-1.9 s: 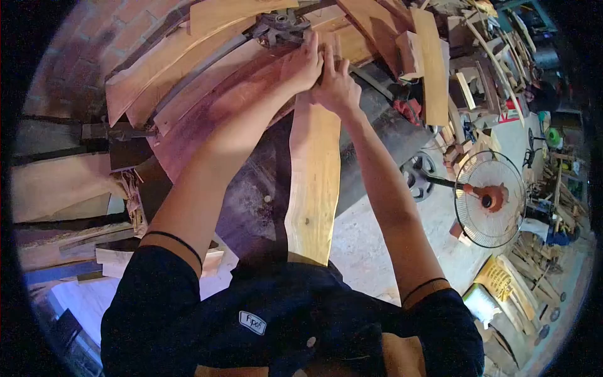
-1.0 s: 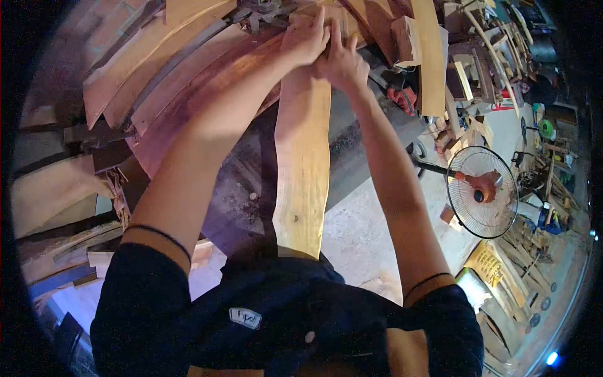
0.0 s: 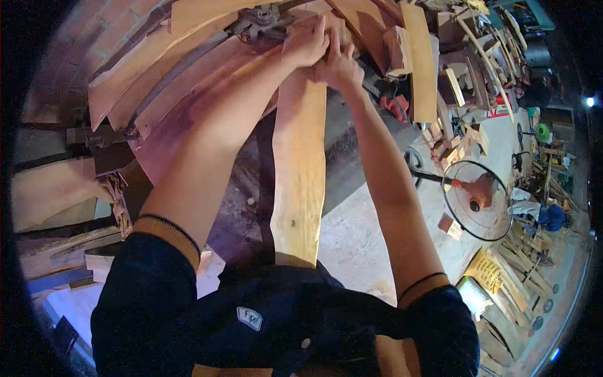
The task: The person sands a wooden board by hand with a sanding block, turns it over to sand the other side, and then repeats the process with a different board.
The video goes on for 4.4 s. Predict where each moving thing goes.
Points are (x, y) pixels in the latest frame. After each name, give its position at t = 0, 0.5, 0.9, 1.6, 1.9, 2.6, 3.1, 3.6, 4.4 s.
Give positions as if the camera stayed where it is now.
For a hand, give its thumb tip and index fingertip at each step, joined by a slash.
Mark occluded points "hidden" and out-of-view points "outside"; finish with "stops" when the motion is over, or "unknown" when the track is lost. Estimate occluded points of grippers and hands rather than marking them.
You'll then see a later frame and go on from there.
wooden sanding block: (334, 36) (304, 223) (320, 47) (285, 173) (313, 47) (307, 136) (319, 121) (322, 108) (310, 198)
left hand: (327, 36)/(322, 13) (299, 235)/(289, 205) (313, 45)/(307, 23) (279, 182)/(263, 149) (303, 49)/(299, 23) (299, 153)/(289, 116) (313, 132)/(303, 98) (317, 124)/(305, 87) (303, 217)/(294, 181)
right hand: (314, 71)/(337, 30) (301, 252)/(309, 222) (299, 77)/(322, 37) (282, 204)/(288, 163) (287, 73)/(315, 36) (296, 174)/(307, 131) (311, 151)/(321, 113) (316, 142)/(324, 104) (305, 223)/(310, 192)

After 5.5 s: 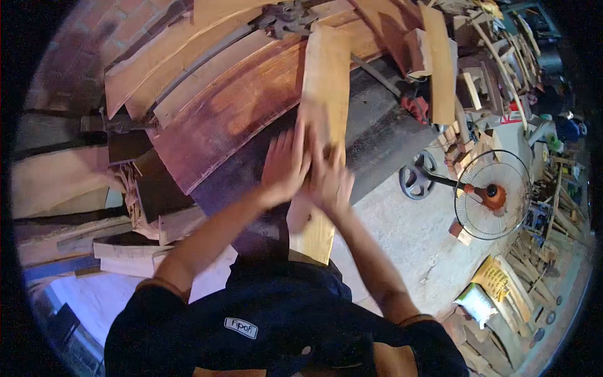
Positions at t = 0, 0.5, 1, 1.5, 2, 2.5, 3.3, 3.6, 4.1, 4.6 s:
wooden sanding block: (315, 134) (332, 79) (321, 129) (336, 81) (339, 115) (344, 95) (354, 42) (323, 193) (353, 38) (342, 131)
left hand: (311, 154)/(299, 118) (324, 92)/(316, 60) (315, 148)/(302, 113) (328, 95)/(320, 64) (332, 134)/(323, 98) (336, 111)/(329, 78) (349, 58)/(342, 33) (316, 221)/(309, 187) (346, 46)/(336, 21) (334, 157)/(322, 123)
right hand: (310, 166)/(317, 128) (315, 109)/(332, 69) (315, 159)/(319, 120) (324, 114)/(336, 73) (331, 144)/(339, 106) (333, 125)/(345, 89) (336, 74)/(352, 35) (318, 224)/(324, 192) (335, 64)/(350, 24) (333, 161)/(342, 127)

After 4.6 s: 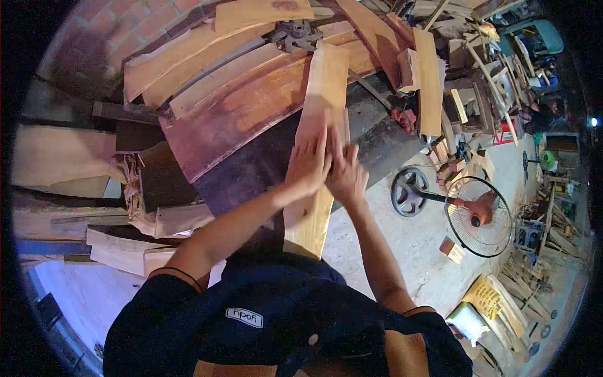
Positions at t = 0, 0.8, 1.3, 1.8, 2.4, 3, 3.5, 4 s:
long light wooden board: (318, 146) (323, 151) (338, 171) (322, 159) (318, 149) stops
wooden sanding block: (337, 137) (378, 150) stops
left hand: (329, 156)/(321, 125) (303, 194)/(295, 171) (338, 238)/(335, 220) (315, 207)/(319, 199) (312, 190)/(310, 183) (311, 191)/(297, 183) (308, 207)/(288, 168) (303, 208)/(284, 171)
right hand: (328, 159)/(337, 129) (321, 250)/(314, 247) (326, 295)/(335, 285) (316, 259)/(343, 243) (311, 247)/(322, 230) (313, 245)/(324, 227) (316, 243)/(323, 227) (362, 144)/(390, 125)

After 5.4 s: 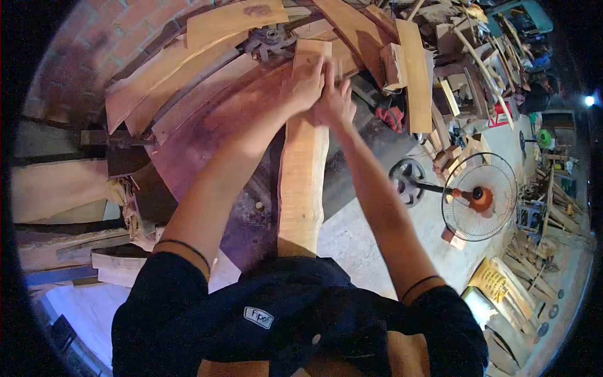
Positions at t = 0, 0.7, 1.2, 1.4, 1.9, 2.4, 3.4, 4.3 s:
wooden sanding block: (331, 80) (335, 65) (305, 167) (295, 195) (322, 48) (295, 195) (303, 184) (309, 162)
left hand: (322, 74)/(319, 52) (328, 62)/(321, 42) (302, 171)/(288, 142) (295, 207)/(276, 179) (318, 43)/(312, 21) (293, 208)/(276, 177) (301, 197)/(286, 166) (304, 173)/(287, 140)
right hand: (317, 96)/(334, 63) (318, 83)/(337, 51) (299, 193)/(310, 157) (293, 223)/(299, 187) (302, 72)/(322, 36) (291, 224)/(300, 187) (302, 209)/(309, 172) (305, 186)/(313, 150)

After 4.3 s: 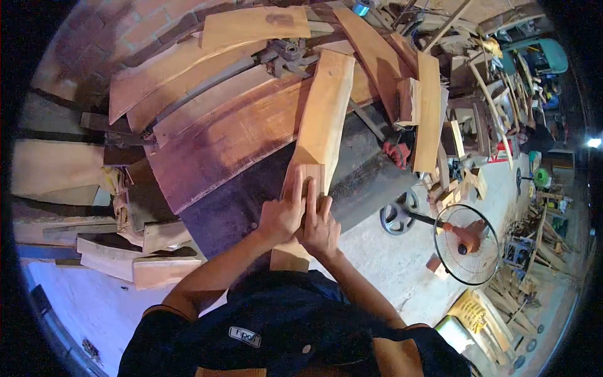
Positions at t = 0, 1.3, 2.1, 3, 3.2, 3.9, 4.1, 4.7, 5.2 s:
wooden sanding block: (310, 190) (336, 85) (345, 124) (309, 164) (335, 100) (305, 203) (334, 113) (283, 229) (337, 80)
left hand: (303, 202)/(291, 167) (331, 78)/(324, 51) (337, 125)/(333, 93) (304, 177)/(294, 143) (330, 99)/(325, 68) (298, 223)/(290, 190) (324, 115)/(317, 85) (281, 247)/(264, 217) (333, 82)/(326, 55)
right hand: (302, 215)/(316, 181) (321, 100)/(342, 65) (330, 150)/(350, 109) (305, 186)/(314, 149) (319, 117)/(341, 80) (304, 226)/(307, 190) (320, 129)/(336, 93) (280, 256)/(282, 225) (319, 104)/(341, 64)

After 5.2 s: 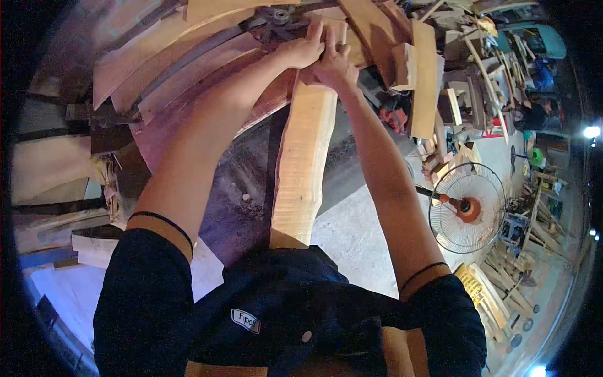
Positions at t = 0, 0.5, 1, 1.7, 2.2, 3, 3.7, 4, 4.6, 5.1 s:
long light wooden board: (308, 134) (308, 134) (308, 134) (308, 134) (308, 134) (308, 134) (316, 143) (317, 174) (289, 185) (177, 241)
wooden sanding block: (329, 43) (297, 202) (343, 48) (312, 98) (307, 169) (350, 76) (360, 131) stops
left hand: (324, 45)/(316, 19) (294, 222)/(283, 189) (335, 47)/(334, 19) (300, 100)/(295, 69) (300, 190)/(290, 158) (333, 84)/(329, 57) (310, 163)/(304, 156) (305, 208)/(299, 184) (283, 247)/(285, 228) (194, 292)/(220, 283)
right hand: (310, 68)/(333, 27) (296, 227)/(298, 191) (323, 73)/(348, 30) (303, 109)/(313, 74) (301, 197)/(314, 161) (341, 80)/(361, 57) (310, 241)/(315, 230) (309, 287)/(319, 277) (305, 295)/(315, 285) (260, 332)/(259, 325)

